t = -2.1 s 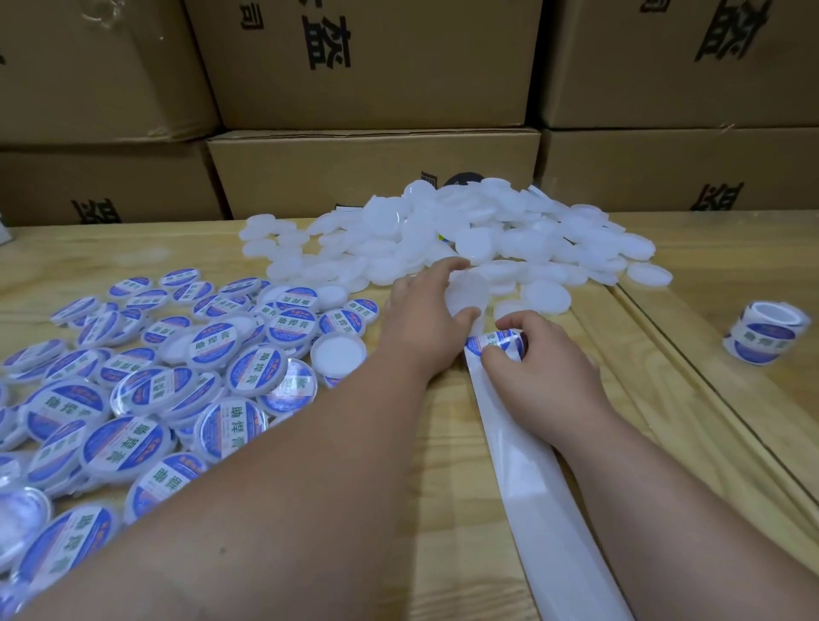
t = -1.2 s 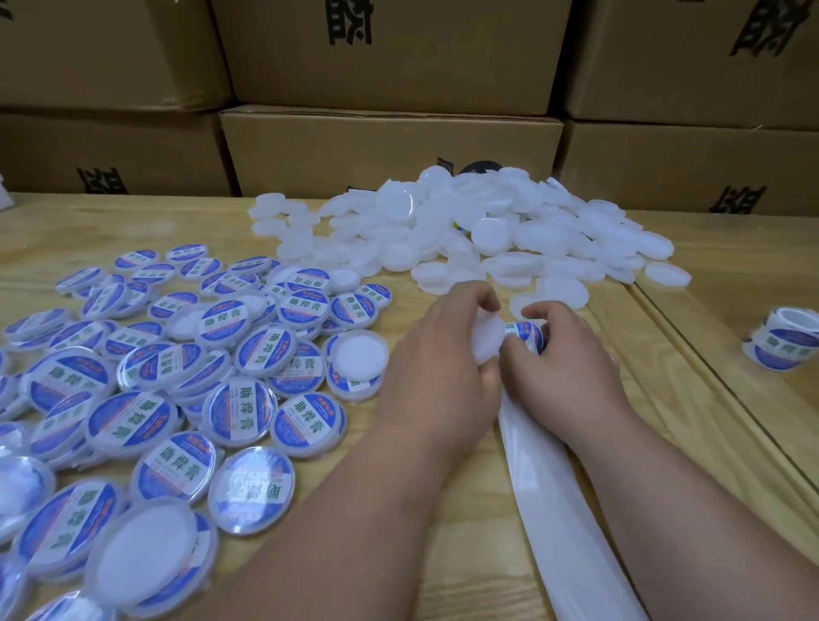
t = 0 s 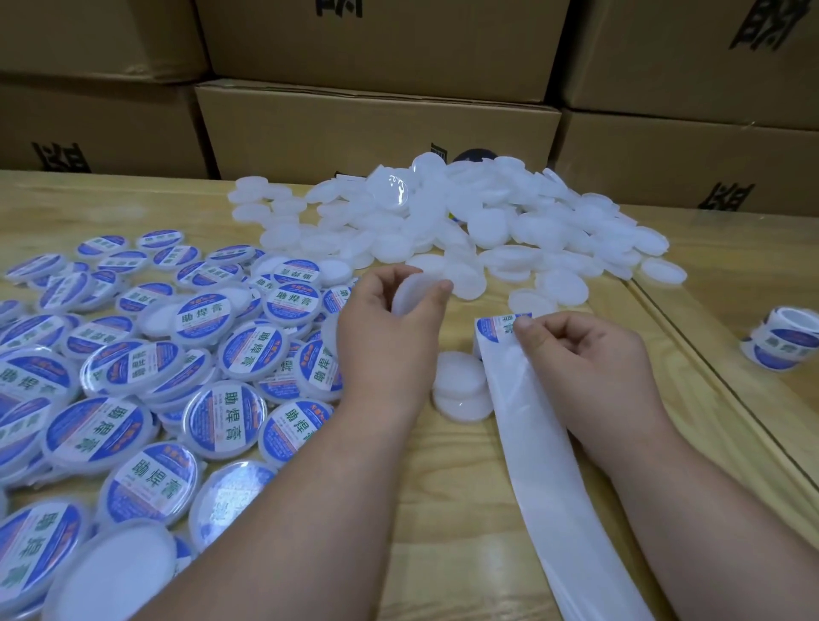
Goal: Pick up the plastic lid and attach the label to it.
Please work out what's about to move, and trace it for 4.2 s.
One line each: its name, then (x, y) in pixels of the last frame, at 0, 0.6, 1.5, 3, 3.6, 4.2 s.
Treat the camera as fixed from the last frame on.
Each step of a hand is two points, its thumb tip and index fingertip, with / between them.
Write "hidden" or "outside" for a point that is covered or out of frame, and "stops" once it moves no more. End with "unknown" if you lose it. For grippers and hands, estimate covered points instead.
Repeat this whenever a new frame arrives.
round white plastic lid: (416, 294) (480, 332) (445, 313) (463, 304) (475, 317) (478, 318)
round blue printed label: (502, 327) (499, 321) (495, 310) (473, 325) (478, 322) (481, 321)
left hand: (445, 274)/(419, 275) (518, 334)/(518, 293) (462, 305)/(490, 295) (440, 275)/(476, 268) (463, 312)/(498, 286) (470, 318)/(502, 288)
right hand: (519, 315)/(517, 333) (519, 313)/(518, 334) (543, 342)/(526, 328) (498, 328)/(497, 331) (497, 321)/(493, 329) (500, 319)/(498, 328)

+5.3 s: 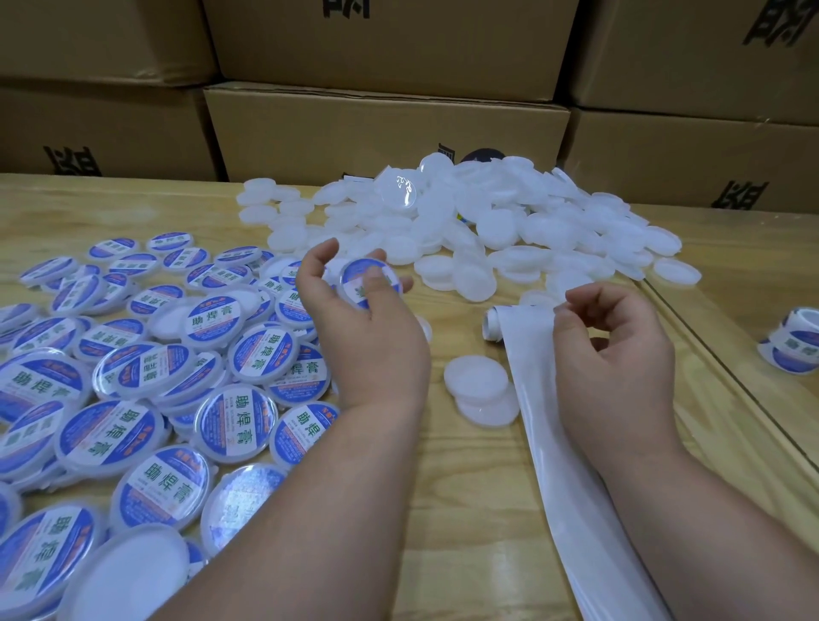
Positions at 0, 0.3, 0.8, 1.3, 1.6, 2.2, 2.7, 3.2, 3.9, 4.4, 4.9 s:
round white plastic lid: (366, 282) (352, 286) (374, 271) (376, 247) (324, 248) (343, 330) stops
round white plastic lid: (476, 376) (476, 376) (476, 376) (476, 376) (476, 376) (493, 371) (507, 367) (477, 321) (489, 319) (493, 324) (493, 332)
round blue printed label: (366, 282) (354, 286) (374, 271) (376, 247) (324, 248) (343, 329) stops
round blue printed label: hidden hidden hidden hidden hidden hidden hidden hidden (537, 299) (531, 312) (520, 321)
left hand: (369, 268)/(344, 237) (378, 285)/(300, 217) (405, 268)/(325, 222) (400, 240)/(417, 285) (375, 254)/(352, 254) (500, 333)/(495, 300) (516, 372)/(485, 315) (498, 310)/(509, 308) (510, 318)/(499, 324) (506, 326)/(524, 281) (518, 328)/(531, 308)
right hand: (566, 309)/(568, 299) (564, 314)/(564, 301) (561, 314)/(561, 303) (560, 318)/(558, 307) (558, 325)/(553, 310) (510, 328)/(542, 341) (539, 325)/(556, 340) (559, 326)/(569, 347) (554, 330)/(558, 305) (545, 337)/(536, 332) (527, 336)/(519, 335)

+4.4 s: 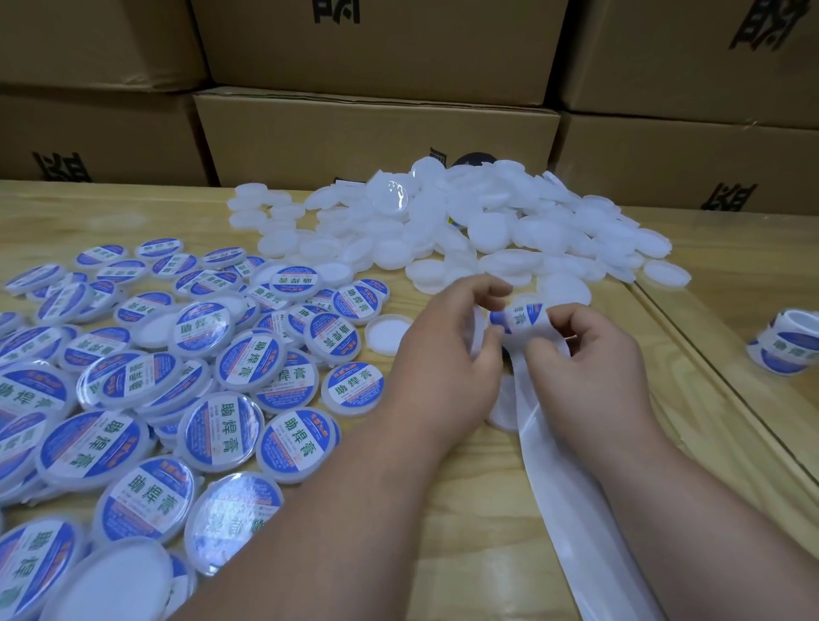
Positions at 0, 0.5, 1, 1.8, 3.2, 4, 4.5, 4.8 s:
round white plastic lid: (479, 330) (479, 337) (482, 337) (454, 322) (443, 314) (451, 315) (458, 317) (466, 319)
round blue printed label: (520, 316) (509, 326) (510, 326) (501, 313) (497, 301) (504, 299) (493, 313) (474, 322)
left hand: (495, 331)/(512, 286) (507, 333)/(520, 312) (517, 333)/(527, 309) (466, 307)/(488, 289) (468, 296)/(490, 289) (474, 296)/(482, 272) (438, 300)/(469, 281) (453, 298)/(485, 281)
right hand: (535, 341)/(525, 336) (517, 340)/(508, 339) (516, 334)/(506, 336) (541, 337)/(526, 331) (519, 316)/(523, 312) (526, 312)/(520, 315) (518, 322)/(513, 327) (503, 330)/(493, 337)

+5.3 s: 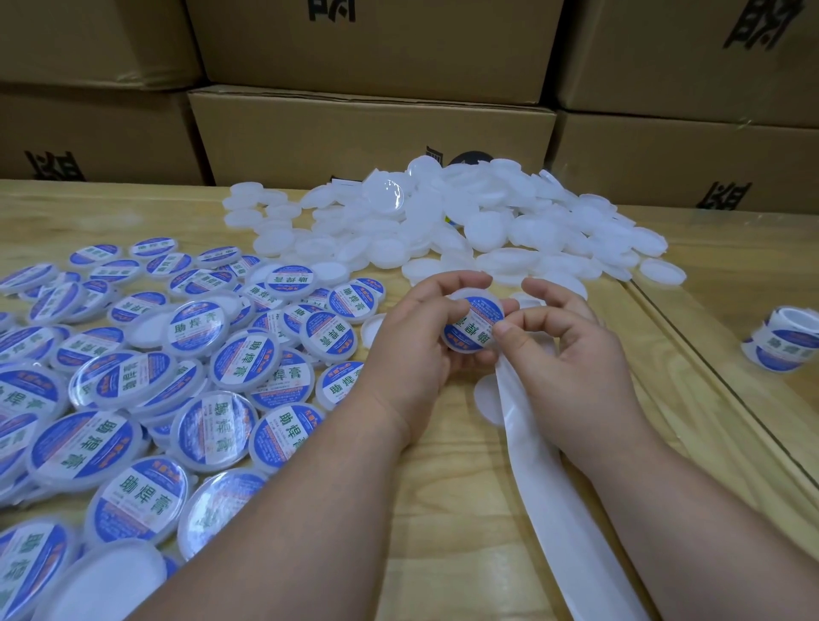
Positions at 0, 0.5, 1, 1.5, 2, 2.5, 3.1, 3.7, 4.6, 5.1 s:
label roll with white backing strip: (534, 448) (532, 446) (533, 448) (536, 446) (535, 442) (532, 447) (537, 447) (533, 453) (551, 459) (550, 459)
round white plastic lid: (471, 320) (474, 321) (467, 320) (447, 308) (449, 296) (436, 289) (346, 279) hidden hidden hidden
round white plastic lid: (489, 398) (489, 398) (489, 398) (489, 398) (489, 398) (489, 398) (489, 398) (500, 396) (518, 392) (461, 324)
round blue printed label: (472, 323) (475, 322) (471, 321) (444, 303) (446, 296) (437, 289) (344, 279) hidden hidden hidden
left hand: (461, 310)/(489, 281) (464, 312)/(500, 284) (450, 326)/(483, 284) (482, 289)/(459, 278) (471, 287)/(453, 267) (406, 246)/(475, 278) (389, 246)/(407, 267) (500, 368)/(502, 342) (543, 405)/(530, 358) (472, 325)/(455, 346)
right hand: (495, 325)/(490, 338) (499, 324)/(493, 339) (500, 320)/(489, 332) (545, 312)/(532, 303) (542, 311)/(537, 306) (538, 318)/(531, 311) (538, 317)/(555, 301) (519, 333)/(531, 350) (562, 332)/(571, 301) (553, 304)/(581, 283)

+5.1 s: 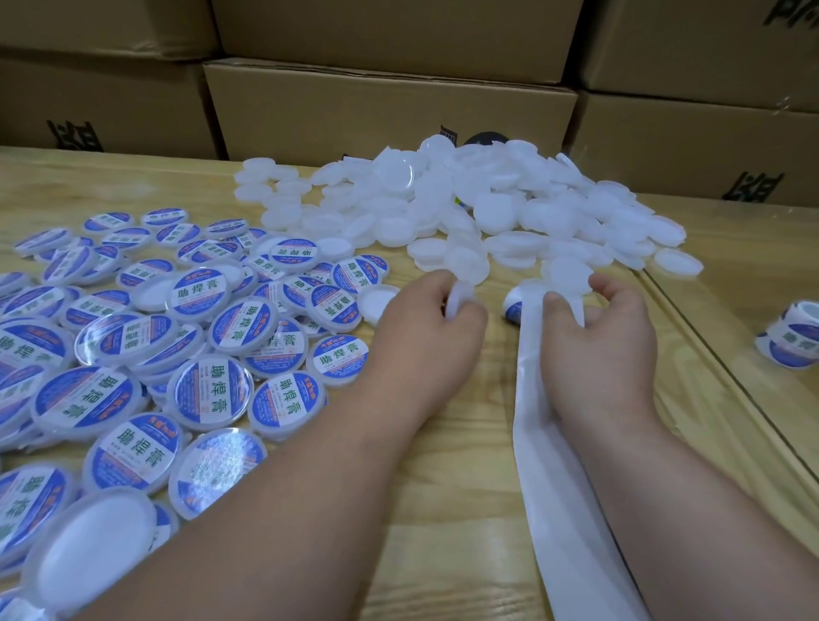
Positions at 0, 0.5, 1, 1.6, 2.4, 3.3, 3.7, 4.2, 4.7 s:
label roll with white backing strip: (544, 442) (530, 441) (529, 442) (531, 447) (537, 444) (531, 435) (524, 439) (525, 444) (525, 437)
round white plastic lid: (458, 300) (442, 271) (449, 284) (456, 299) (459, 306) (407, 276) (421, 283) (432, 289) (438, 292)
round blue printed label: hidden hidden (506, 303) hidden hidden (457, 264) (469, 277) (484, 291) (488, 274)
left hand: (471, 303)/(453, 323) (453, 292)/(469, 283) (451, 242)/(480, 256) (494, 290)/(500, 285) (502, 289)/(510, 302) (426, 268)/(451, 250) (445, 281)/(472, 261) (453, 289)/(485, 274) (449, 266)/(482, 267)
right hand: (557, 286)/(588, 267) (517, 325)/(514, 292) (506, 309)/(532, 276) (496, 298)/(515, 300) (514, 292)/(503, 312) (533, 299)/(554, 277) (508, 302)/(497, 280) (505, 304)/(491, 260) (511, 286)/(511, 276)

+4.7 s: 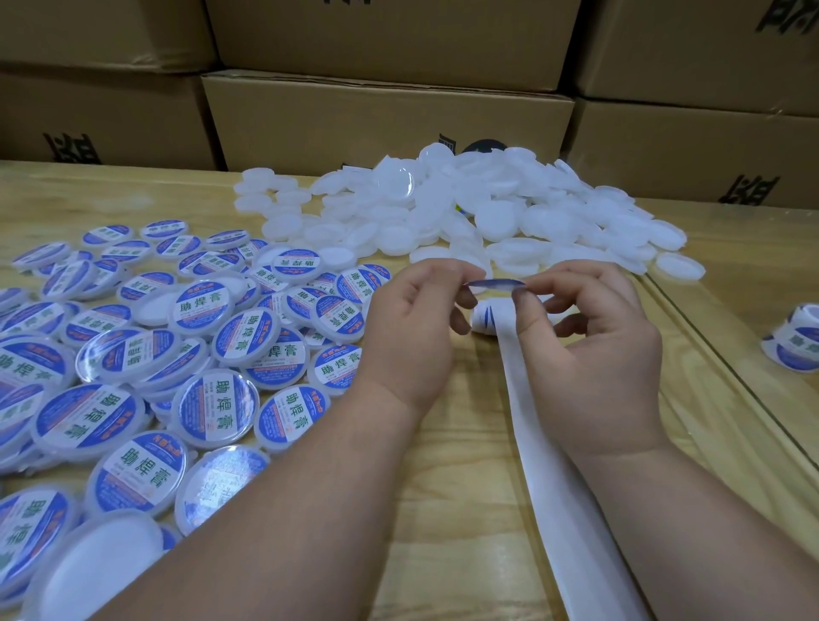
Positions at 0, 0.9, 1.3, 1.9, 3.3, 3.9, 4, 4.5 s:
label roll with white backing strip: (539, 448) (536, 444) (537, 446) (537, 446) (538, 430) (536, 430) (538, 431) (538, 443)
round white plastic lid: (445, 302) (455, 307) (468, 308) (468, 309) (384, 245) (269, 350) stops
round blue printed label: (496, 283) (472, 303) (470, 308) (471, 310) (380, 246) (269, 348) stops
left hand: (457, 276)/(490, 276) (435, 280)/(477, 270) (457, 291)/(485, 273) (462, 300)/(487, 273) (335, 235)/(395, 274) (464, 283)/(493, 281) (454, 298)/(486, 279) (469, 256)/(465, 225)
right hand: (519, 295)/(520, 285) (501, 307)/(542, 270) (494, 309)/(532, 282) (492, 313)/(520, 290) (565, 312)/(578, 291) (507, 306)/(545, 290) (490, 313)/(533, 278) (507, 339)/(530, 306)

